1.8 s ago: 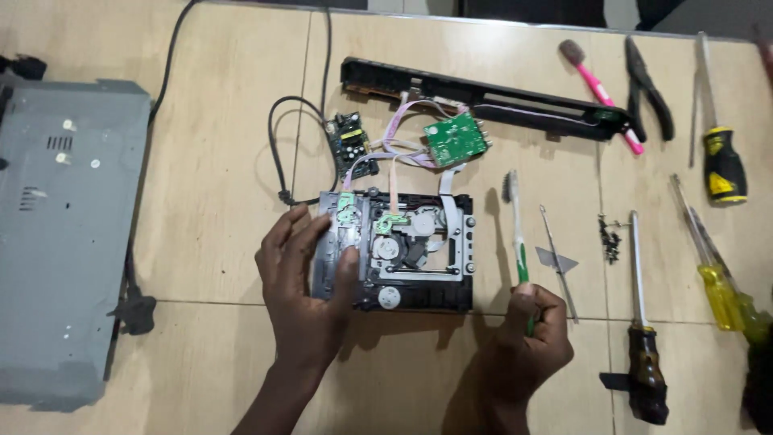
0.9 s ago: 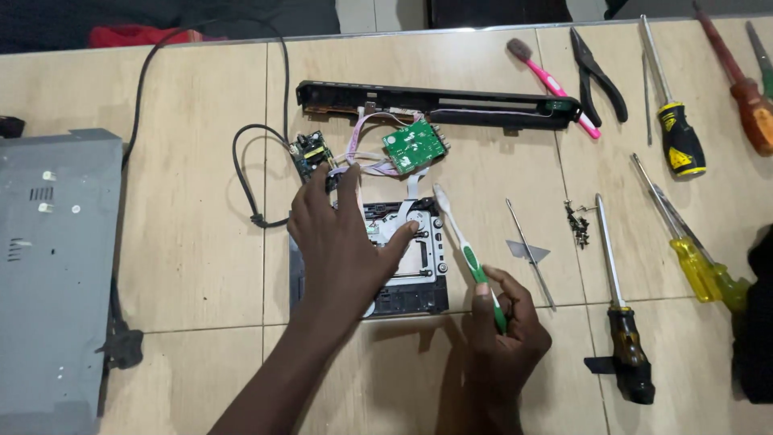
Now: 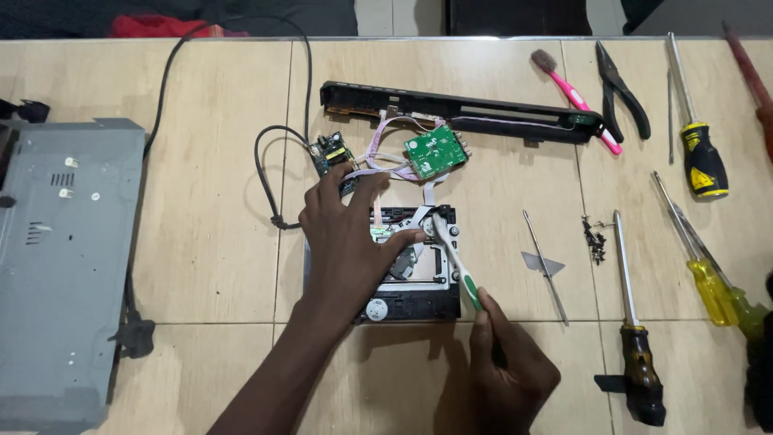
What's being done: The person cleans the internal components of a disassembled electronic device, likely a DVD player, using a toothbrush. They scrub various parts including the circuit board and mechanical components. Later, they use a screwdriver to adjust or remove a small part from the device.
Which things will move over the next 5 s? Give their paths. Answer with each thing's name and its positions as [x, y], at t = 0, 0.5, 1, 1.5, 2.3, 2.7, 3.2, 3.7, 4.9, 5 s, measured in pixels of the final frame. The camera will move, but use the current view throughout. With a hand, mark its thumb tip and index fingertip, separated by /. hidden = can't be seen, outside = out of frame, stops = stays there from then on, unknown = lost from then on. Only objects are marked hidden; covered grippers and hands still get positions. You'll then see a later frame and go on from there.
left hand: [423, 233]/[387, 183] [421, 233]/[407, 206] stops

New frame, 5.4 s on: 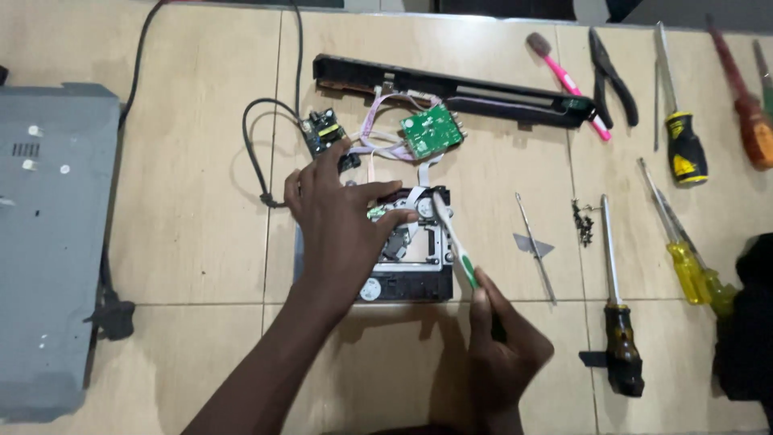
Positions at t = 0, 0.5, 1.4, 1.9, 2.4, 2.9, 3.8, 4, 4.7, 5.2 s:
green and white toothbrush: [465, 263] [467, 268] [464, 261] [468, 269] [460, 264] [466, 261] [510, 273] [516, 274] [519, 266] [546, 300]
left hand: [414, 211]/[397, 184] [414, 212]/[397, 182] [414, 211]/[395, 183] [415, 213]/[398, 182] [418, 211]/[400, 183] [416, 209]/[397, 181] [423, 223]/[411, 192] [418, 220]/[435, 206] [234, 367]/[235, 384] [251, 333]/[243, 314]
right hand: [486, 290]/[483, 272] [491, 296]/[487, 278] [485, 294]/[483, 271] [489, 300]/[489, 279] [481, 294]/[478, 269] [487, 294]/[486, 269] [530, 313]/[529, 289] [533, 312]/[530, 288] [532, 304]/[519, 301] [527, 319]/[528, 328]

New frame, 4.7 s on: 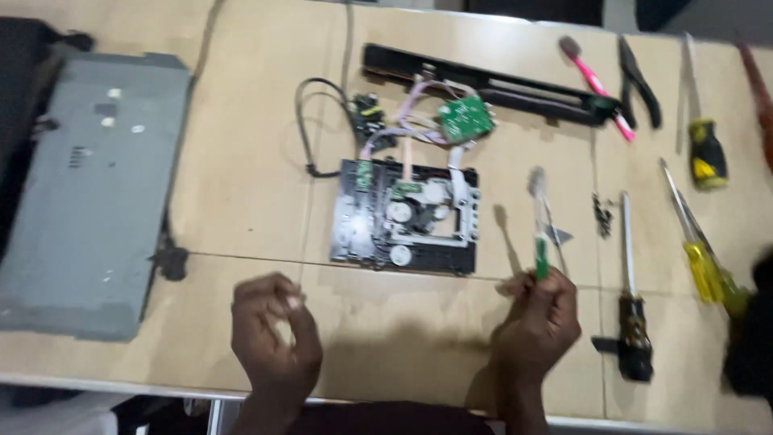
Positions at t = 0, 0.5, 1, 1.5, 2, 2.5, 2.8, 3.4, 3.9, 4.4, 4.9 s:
green and white toothbrush: [540, 244] [565, 275] [471, 289] [374, 284] [343, 288] [342, 219] [341, 217] [339, 282] [347, 225] [376, 299] [366, 269]
left hand: [285, 297]/[285, 311] [293, 279]/[286, 264] [302, 227]/[311, 207] [296, 191]/[319, 171] [313, 195]/[329, 171] [307, 195]/[331, 177] [302, 191]/[330, 174] [304, 191]/[327, 171] [306, 199]/[329, 175] [312, 195]/[325, 167] [332, 215]/[333, 172]
right hand: [549, 279]/[538, 276] [544, 293]/[544, 300] [470, 312]/[463, 311] [378, 306]/[377, 308] [332, 317]/[339, 281] [327, 250]/[334, 215] [321, 245]/[340, 212] [328, 319]/[335, 275] [328, 252]/[347, 219] [370, 328]/[379, 293] [355, 303]/[372, 268]

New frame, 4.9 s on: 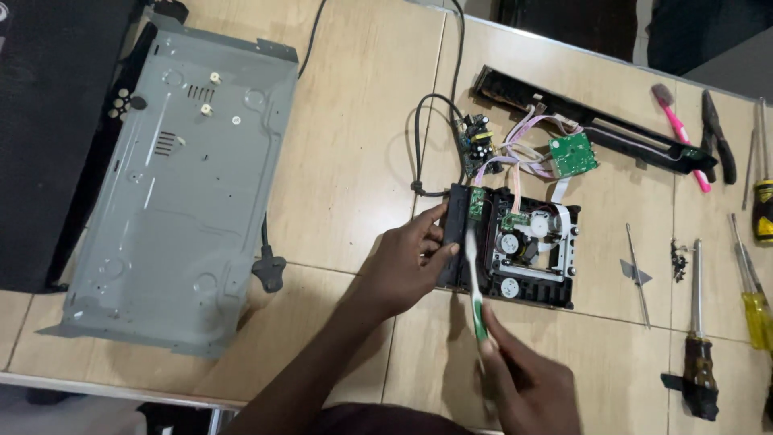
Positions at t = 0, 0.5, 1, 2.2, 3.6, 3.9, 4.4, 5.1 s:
green and white toothbrush: [477, 304] [528, 349] [602, 324] [599, 306] stops
black DVD drive mechanism: [507, 247] [518, 248] [520, 245] [519, 243] [520, 241] [521, 239] [516, 235] [510, 237]
left hand: [455, 249]/[447, 202] [466, 243]/[453, 204] [478, 227]/[486, 193] [489, 230]/[483, 201] [489, 227]/[478, 196] [489, 224]/[478, 196] [492, 226]/[479, 178] [498, 241]/[493, 191]
right hand: [485, 345]/[488, 305] [521, 365]/[526, 351] [605, 351]/[610, 338] [647, 299]/[648, 298] [656, 303]/[656, 298] stops

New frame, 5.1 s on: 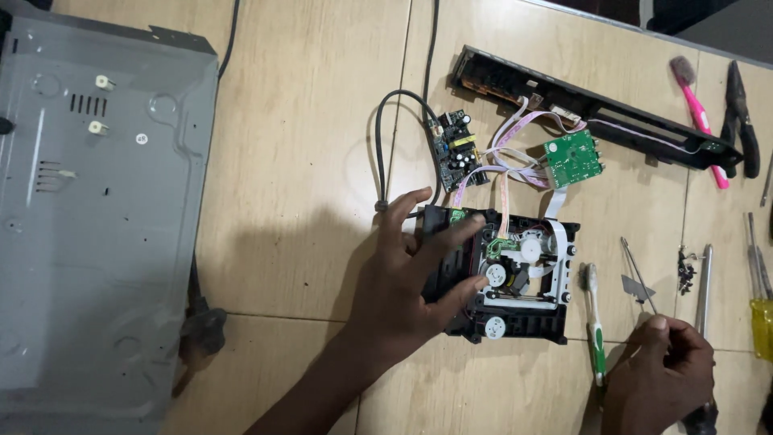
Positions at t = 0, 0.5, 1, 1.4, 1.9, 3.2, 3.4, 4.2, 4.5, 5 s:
thin metal rod tool: [645, 294] [662, 307] [627, 280] [605, 251] [625, 274] [629, 310] stops
small grey utility blade: [636, 289] [636, 289] hidden hidden hidden [634, 285] [636, 280] [661, 251] [542, 243] [487, 218]
black DVD drive mechanism: [496, 275] [500, 272] [501, 275] [502, 277] [502, 273] [515, 294] [517, 288] [510, 282] [512, 281] [504, 277]
left hand: [481, 282]/[476, 226] [474, 276]/[459, 252] [444, 234]/[423, 186] [451, 225]/[453, 192] [457, 219]/[458, 197] [462, 221]/[467, 210] [444, 213]/[460, 194] [443, 205]/[462, 182] [460, 219]/[476, 177] [457, 221]/[472, 183]
right hand: [659, 319]/[661, 321] [686, 333]/[681, 339] [664, 308]/[659, 301] [656, 264]/[653, 261] [609, 277]/[646, 244] [640, 299]/[653, 282] [640, 293]/[646, 287] [664, 253]/[670, 251] [559, 257]/[543, 236] [502, 224]/[493, 215]

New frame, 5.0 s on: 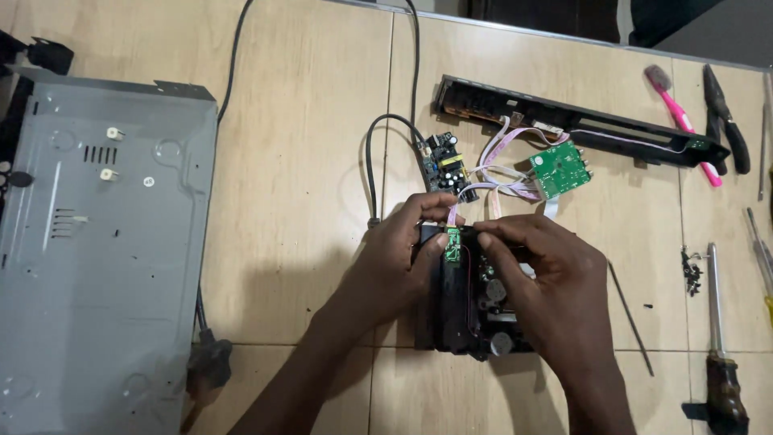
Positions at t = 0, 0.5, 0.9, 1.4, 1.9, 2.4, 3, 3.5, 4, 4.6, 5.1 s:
small grey utility blade: [471, 233] [464, 240] [459, 238] [456, 238] [448, 237] [449, 233] [450, 236] [447, 234] [455, 236] [454, 236] [445, 231]
black DVD drive mechanism: [493, 290] [485, 289] [484, 289] [491, 294] [485, 293] [484, 292] [483, 292] [485, 293] [485, 293] [481, 291] [477, 289]
left hand: [443, 239]/[454, 201] [443, 236]/[453, 200] [441, 238]/[448, 211] [441, 242]/[448, 219] [443, 242]/[447, 214] [440, 244]/[445, 215] [442, 245]/[440, 216] [442, 246]/[443, 217] [444, 247]/[444, 215] [441, 244]/[441, 223] [438, 244]/[437, 220]
right hand: [485, 238]/[476, 230] [479, 241]/[474, 233] [475, 243]/[474, 244] [498, 242]/[458, 244] [468, 249]/[451, 232] [462, 242]/[457, 226] [471, 237]/[451, 213] [489, 245]/[441, 217] [474, 239]/[461, 236] [467, 240]/[460, 238] [476, 255]/[460, 250]

